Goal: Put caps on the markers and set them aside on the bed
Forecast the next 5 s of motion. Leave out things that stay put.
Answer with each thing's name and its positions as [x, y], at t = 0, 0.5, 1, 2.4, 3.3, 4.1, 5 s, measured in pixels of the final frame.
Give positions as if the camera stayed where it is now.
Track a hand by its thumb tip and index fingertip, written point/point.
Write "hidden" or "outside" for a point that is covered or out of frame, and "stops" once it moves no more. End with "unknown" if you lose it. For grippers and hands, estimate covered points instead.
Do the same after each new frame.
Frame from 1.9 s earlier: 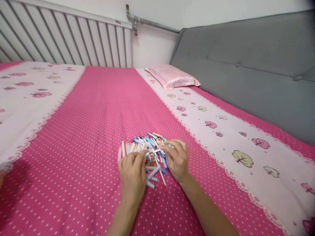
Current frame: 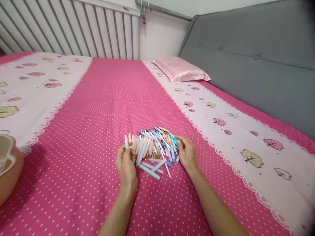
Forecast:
pale blue marker body: [127, 143] [129, 142] [132, 145] [162, 153] [161, 156] [164, 155] [166, 156]
blue marker barrel: hidden hidden hidden [180, 141] [171, 147] [173, 145] [175, 147]
left hand: [129, 147]/[133, 144] [131, 148]/[134, 146] [133, 150]/[136, 146] [162, 159]/[165, 150] [162, 160]/[166, 149] [163, 158]/[167, 154] [166, 160]/[170, 154]
right hand: [180, 141]/[175, 137] [178, 141]/[173, 137] [160, 143]/[155, 139] [178, 144]/[176, 141] [171, 149]/[168, 144] [170, 151]/[168, 144] [174, 153]/[171, 140]

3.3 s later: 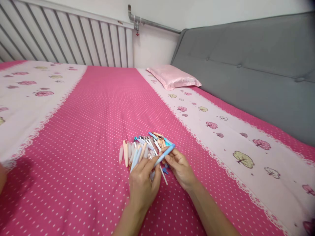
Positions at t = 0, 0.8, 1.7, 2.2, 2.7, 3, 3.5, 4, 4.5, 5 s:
pale blue marker body: [157, 163] [160, 161] [161, 163] [161, 164] [161, 164] [161, 163] [162, 165] [156, 163] [147, 164] [148, 162]
blue marker barrel: [166, 153] [168, 152] [169, 153] [170, 154] [170, 154] [169, 154] [171, 156] [165, 152] [152, 148] [154, 147]
left hand: [157, 167]/[161, 156] [159, 165]/[163, 161] [161, 167]/[165, 161] [162, 167]/[166, 164] [162, 168]/[166, 164] [161, 167]/[166, 164] [163, 168]/[164, 162] [158, 166]/[159, 161] [151, 161]/[150, 157] [153, 161]/[151, 157]
right hand: [166, 156]/[163, 151] [165, 157]/[163, 151] [168, 160]/[166, 147] [168, 161]/[166, 145] [167, 162]/[166, 146] [167, 161]/[165, 147] [165, 163]/[165, 152] [168, 158]/[169, 143] [170, 154]/[165, 150] [173, 156]/[170, 151]

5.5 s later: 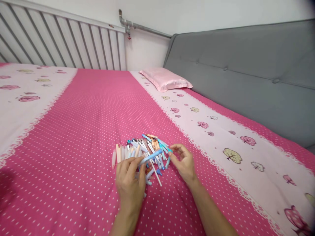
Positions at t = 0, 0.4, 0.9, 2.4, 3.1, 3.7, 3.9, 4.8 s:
pale blue marker body: [143, 161] [145, 161] [146, 162] [164, 146] [182, 128] stops
blue marker barrel: [154, 155] [156, 158] [157, 159] [163, 131] [178, 122] stops
teal marker cap: [170, 151] [171, 154] [168, 157] [162, 117] [175, 118] stops
right hand: [170, 153]/[170, 148] [172, 156]/[172, 150] [169, 160]/[169, 154] [164, 151]/[164, 148] [185, 131]/[185, 130] [185, 132]/[189, 129] [187, 133]/[189, 132] [189, 132]/[188, 132]

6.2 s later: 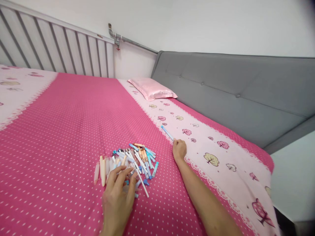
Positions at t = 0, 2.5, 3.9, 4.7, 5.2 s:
pale blue marker body: [171, 137] [175, 143] stops
blue marker barrel: [166, 131] [170, 137] stops
teal marker cap: [162, 127] [167, 133] stops
right hand: [176, 139]/[175, 142] [222, 172]/[221, 164] unknown

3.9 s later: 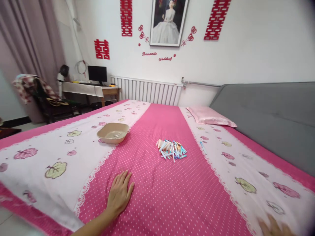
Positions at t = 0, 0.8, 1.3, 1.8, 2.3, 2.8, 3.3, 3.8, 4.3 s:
left hand: [133, 183]/[131, 172] [135, 179]/[135, 169] [151, 159]/[149, 152] [163, 138]/[160, 136] [172, 148]/[170, 144] [169, 147]/[169, 145] [165, 147]/[164, 145] [164, 147]/[162, 146] [165, 144]/[164, 141]

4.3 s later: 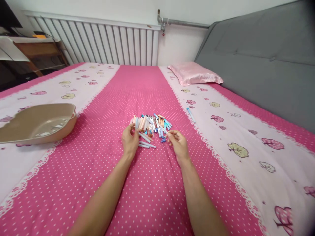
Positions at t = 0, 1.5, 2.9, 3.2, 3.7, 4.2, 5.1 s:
pale blue marker body: [136, 125] [151, 131] [144, 127] [145, 127] [154, 131] [155, 133] [158, 136]
thin white ink refill: [165, 131] [169, 129] [147, 121] [149, 121] [159, 129] [162, 131] hidden
blue marker barrel: hidden hidden [165, 132] [169, 131] [174, 128] [172, 129] [169, 131]
left hand: [137, 130]/[136, 125] [148, 134]/[151, 130] [142, 133]/[143, 130] [143, 134]/[145, 130] [149, 136]/[152, 132] [150, 137]/[153, 132] [154, 140]/[158, 134]
right hand: [169, 133]/[169, 133] [177, 128]/[174, 125] [165, 137]/[162, 133] [170, 134]/[169, 129] [179, 128]/[176, 126] [177, 129]/[175, 125] [168, 132]/[169, 125]

